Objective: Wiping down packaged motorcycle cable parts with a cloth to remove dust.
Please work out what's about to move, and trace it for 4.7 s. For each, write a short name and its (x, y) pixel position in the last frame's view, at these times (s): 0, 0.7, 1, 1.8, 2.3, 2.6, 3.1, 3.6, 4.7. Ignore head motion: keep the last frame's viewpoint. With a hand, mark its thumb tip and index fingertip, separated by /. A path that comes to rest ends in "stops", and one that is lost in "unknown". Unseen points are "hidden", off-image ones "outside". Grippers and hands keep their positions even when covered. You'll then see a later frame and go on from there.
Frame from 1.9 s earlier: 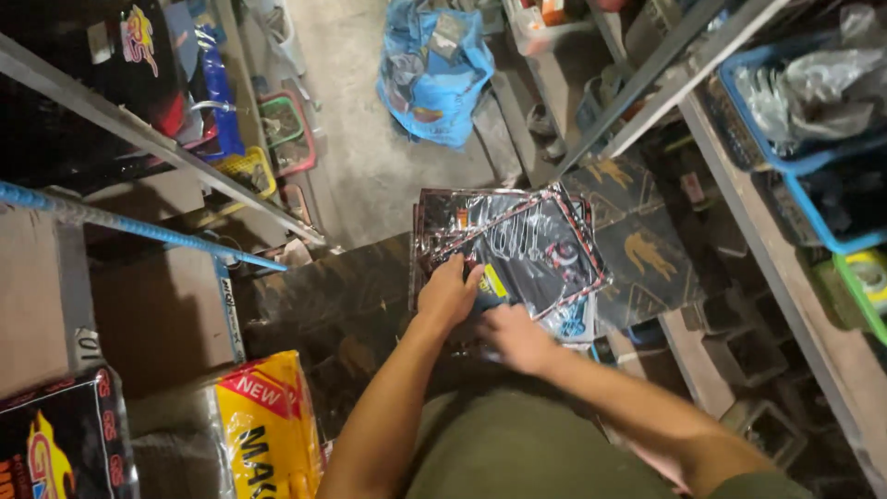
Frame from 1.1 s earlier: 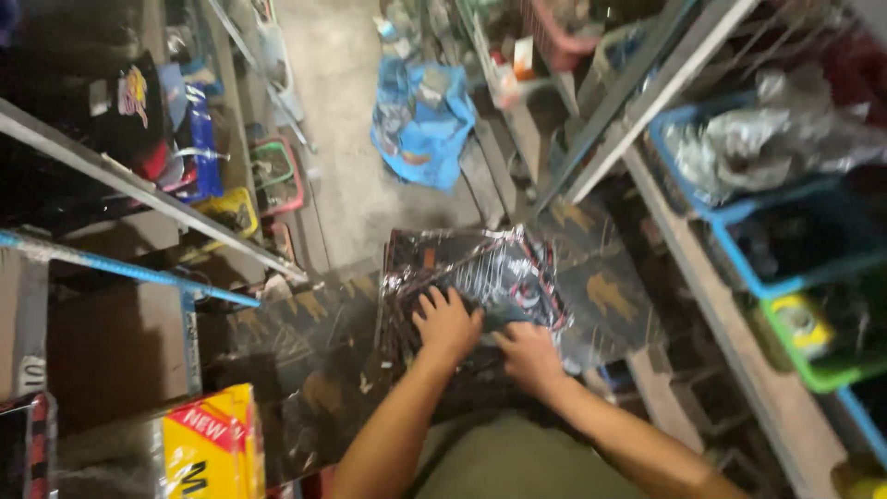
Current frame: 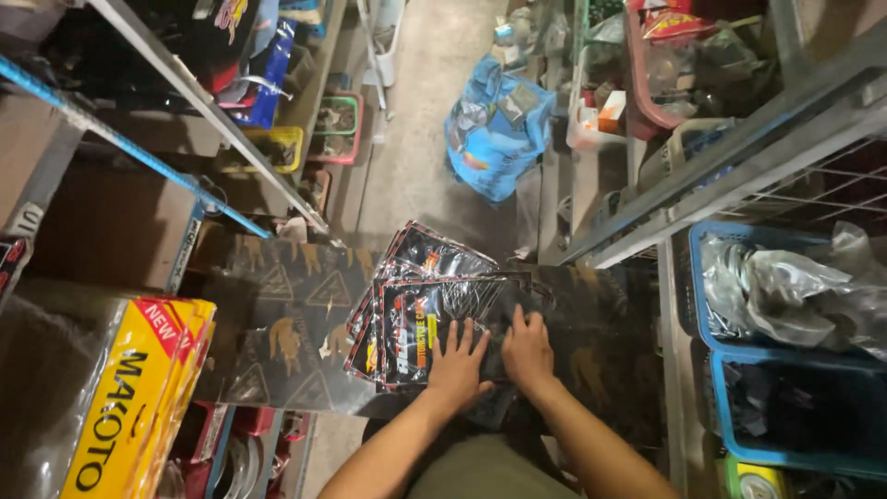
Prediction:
blue-grey cloth: (511, 304) (404, 306) (478, 280) (520, 355) (537, 283) (440, 263) (410, 250) (462, 297) (426, 330)
black RCB motorcycle cable packet: (460, 330) (444, 314) (435, 317) (442, 312) (450, 323) (435, 315) (419, 313) (449, 314) (456, 310)
left hand: (489, 388)/(487, 333) (385, 304)/(389, 291) (391, 311)/(397, 293) (461, 363)/(466, 311) (468, 375)/(479, 326) (453, 376)/(454, 353) (420, 377)/(418, 355) (394, 312)/(406, 293) (399, 294)/(402, 279)
right hand: (511, 332)/(517, 308) (395, 343)/(387, 330) (465, 315)/(464, 288) (500, 379)/(508, 354) (519, 305)/(518, 285) (450, 288)/(440, 274) (422, 281)/(415, 269) (461, 314)/(454, 293) (418, 360)/(416, 350)

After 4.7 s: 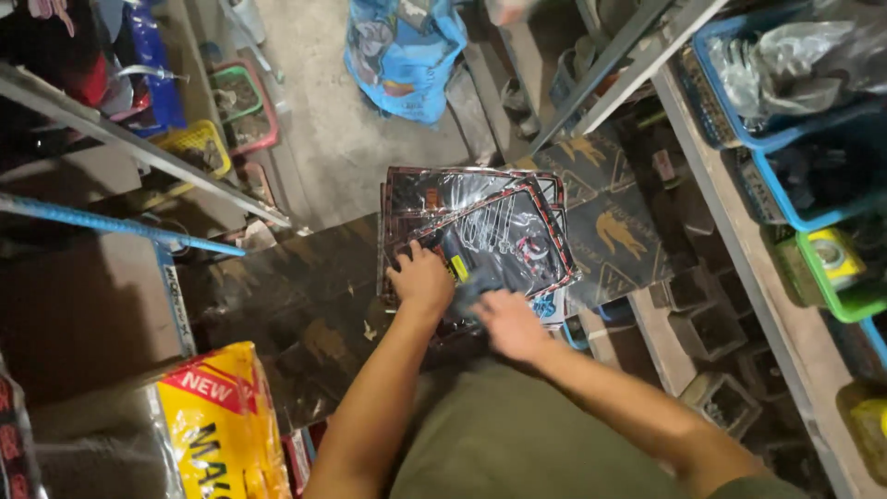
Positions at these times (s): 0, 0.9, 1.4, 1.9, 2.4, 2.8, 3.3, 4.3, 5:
blue-grey cloth: (478, 290) (531, 167) (561, 228) (442, 234) (517, 213) (447, 306) (552, 252) (423, 297) (517, 190)
black RCB motorcycle cable packet: (493, 258) (500, 258) (502, 262) (500, 260) (480, 262) (491, 255) (485, 253) (484, 293) (479, 284)
left hand: (433, 269)/(425, 254) (562, 283)/(540, 243) (559, 291)/(539, 250) (454, 290)/(451, 262) (439, 272)/(445, 236) (450, 252)/(444, 241) (469, 269)/(451, 244) (545, 344)/(532, 344) (413, 315)/(412, 316)
right hand: (486, 320)/(478, 312) (537, 197)/(523, 178) (568, 265)/(555, 234) (450, 265)/(435, 245) (520, 248)/(510, 234) (455, 322)/(445, 309) (552, 285)/(543, 263) (437, 313)/(436, 312) (519, 225)/(505, 207)

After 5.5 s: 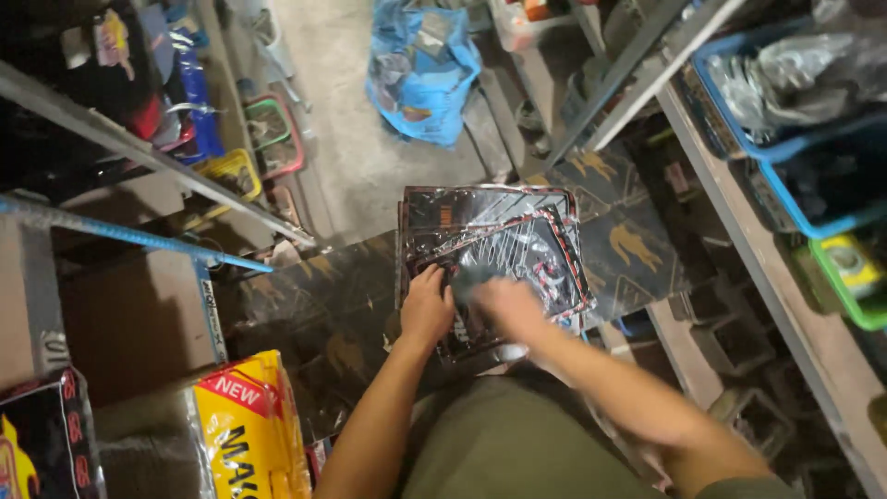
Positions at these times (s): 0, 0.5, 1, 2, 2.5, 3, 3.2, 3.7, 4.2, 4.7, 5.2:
blue-grey cloth: (474, 284) (468, 314) (588, 269) (524, 246) (433, 285) (510, 226) (542, 229) (486, 301) (526, 265) (520, 247) hidden
black RCB motorcycle cable packet: (502, 280) (504, 282) (501, 279) (516, 281) (498, 287) (480, 288) (477, 286) (486, 271) (501, 285) (437, 297) (310, 439)
left hand: (448, 291)/(442, 272) (447, 288)/(445, 273) (537, 312)/(517, 262) (543, 315)/(526, 282) (427, 325)/(409, 314) (456, 300)/(458, 275) (451, 298)/(455, 269) (453, 287)/(458, 261) (470, 282)/(446, 257) (404, 325)/(397, 325) (387, 498)/(335, 474)
right hand: (491, 303)/(479, 300) (470, 340)/(466, 335) (577, 304)/(569, 281) (538, 276)/(520, 263) (456, 310)/(440, 302) (530, 262)/(512, 244) (540, 262)/(529, 239) (503, 326)/(490, 321) (535, 297)/(516, 276) (522, 262)/(517, 256) (398, 308)/(364, 295)

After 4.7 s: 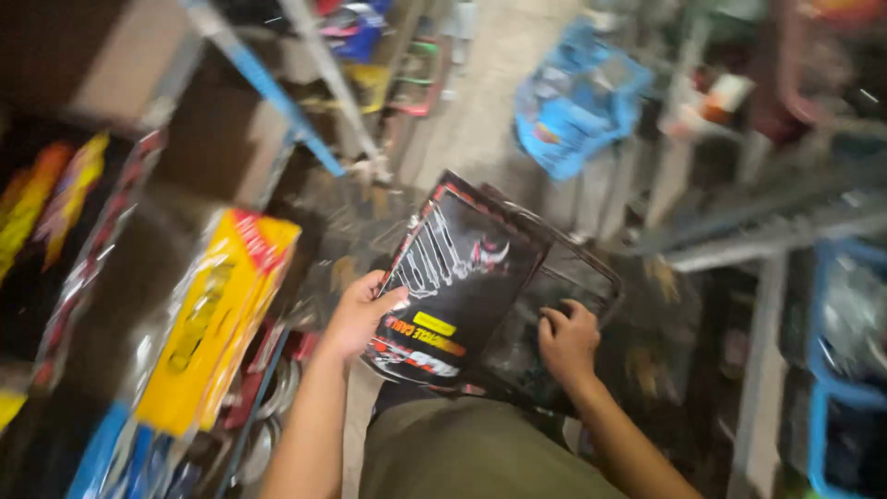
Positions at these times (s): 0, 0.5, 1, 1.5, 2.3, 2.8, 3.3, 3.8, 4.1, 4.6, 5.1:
blue-grey cloth: (552, 308) hidden hidden hidden hidden hidden hidden hidden hidden (530, 319) (531, 304)
black RCB motorcycle cable packet: (455, 288) (330, 278) (131, 307) (60, 284) (27, 266) (4, 266) (32, 265) (61, 214) stops
black cable packet with flame logo and white sticker: (534, 340) (534, 340) (534, 340) (534, 340) (534, 340) (534, 340) (534, 340) (534, 340) (534, 340) (500, 334) (490, 324)
left hand: (413, 293)/(408, 289) (305, 398)/(284, 351) (177, 448)/(149, 421) (91, 413)/(118, 390) (53, 383)/(98, 372) (53, 400)/(72, 377) (39, 400)/(84, 378) (285, 319)/(295, 322) (460, 285)/(464, 281) (447, 298)/(424, 267) (430, 295)/(422, 257)
right hand: (543, 321)/(543, 313) (419, 272)/(402, 243) (251, 263)/(205, 234) (202, 209)/(205, 175) (159, 195)/(174, 174) (139, 214)/(147, 191) (167, 207)/(165, 197) (319, 232)/(310, 219) (494, 298)/(486, 280) (515, 335)/(518, 324) (529, 323)/(548, 304)

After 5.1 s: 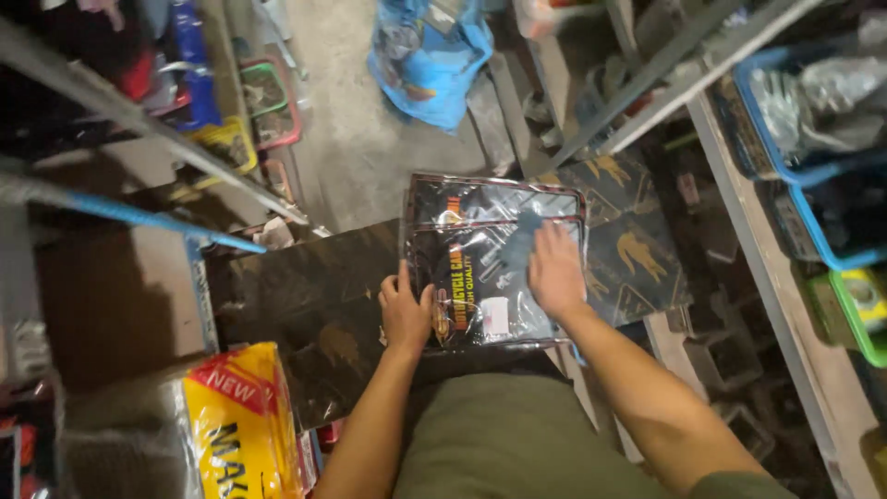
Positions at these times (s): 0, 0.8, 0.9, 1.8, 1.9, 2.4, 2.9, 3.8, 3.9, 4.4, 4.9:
blue-grey cloth: (524, 241) (544, 229) (573, 242) (560, 221) (538, 222) (477, 297) (485, 295) (561, 229) (555, 212) (427, 323) (400, 248)
black cable packet with flame logo and white sticker: (496, 280) (501, 296) (509, 292) (511, 269) (499, 271) (509, 273) (513, 263) (513, 265) (515, 268) (486, 271) (503, 278)
left hand: (433, 290)/(403, 263) (524, 367)/(515, 310) (528, 356)/(528, 305) (449, 307)/(430, 305) (435, 316)/(421, 316) (452, 295)/(452, 258) (475, 275)/(476, 257) (551, 321)/(521, 272) (551, 321)/(520, 272) (533, 327)/(523, 314) (554, 336)/(535, 302)
right hand: (532, 259)/(537, 233) (535, 255)/(533, 230) (566, 264)/(568, 238) (560, 249)/(556, 225) (536, 248)/(540, 224) (477, 320)/(463, 312) (476, 311)/(480, 289) (557, 258)/(563, 230) (551, 237)/(555, 209) (450, 341)/(430, 337) (424, 260)/(409, 244)

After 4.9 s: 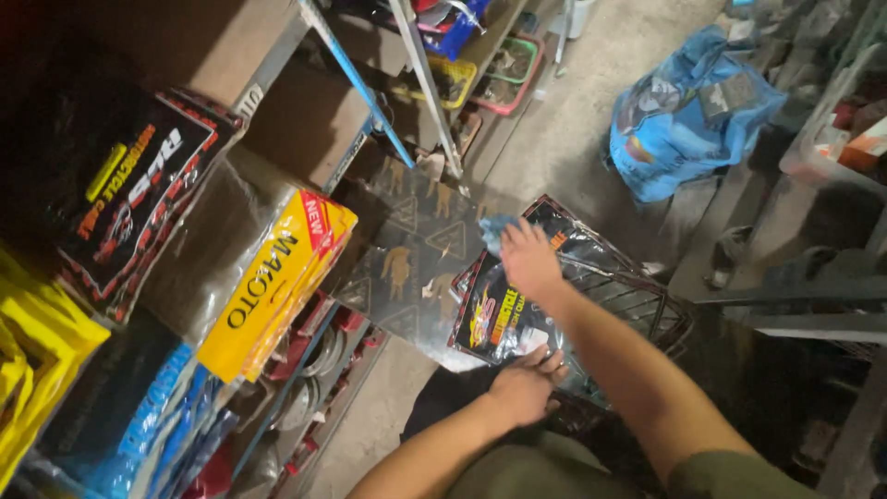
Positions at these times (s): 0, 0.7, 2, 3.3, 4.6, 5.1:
blue-grey cloth: (498, 231) (608, 270) (529, 281) (497, 273) (534, 336) (657, 334)
black cable packet with flame logo and white sticker: (554, 326) (564, 316) (569, 324) (552, 319) (573, 311) (578, 305)
left hand: (551, 405)/(561, 366) (511, 295)/(525, 268) (495, 305)/(509, 279) (515, 378)/(512, 358) (532, 316)/(549, 299) (561, 358)/(571, 309)
right hand: (506, 255)/(507, 234) (606, 297)/(609, 267) (514, 317)/(522, 294) (509, 302)/(497, 285) (525, 357)/(524, 340) (627, 357)/(639, 334)

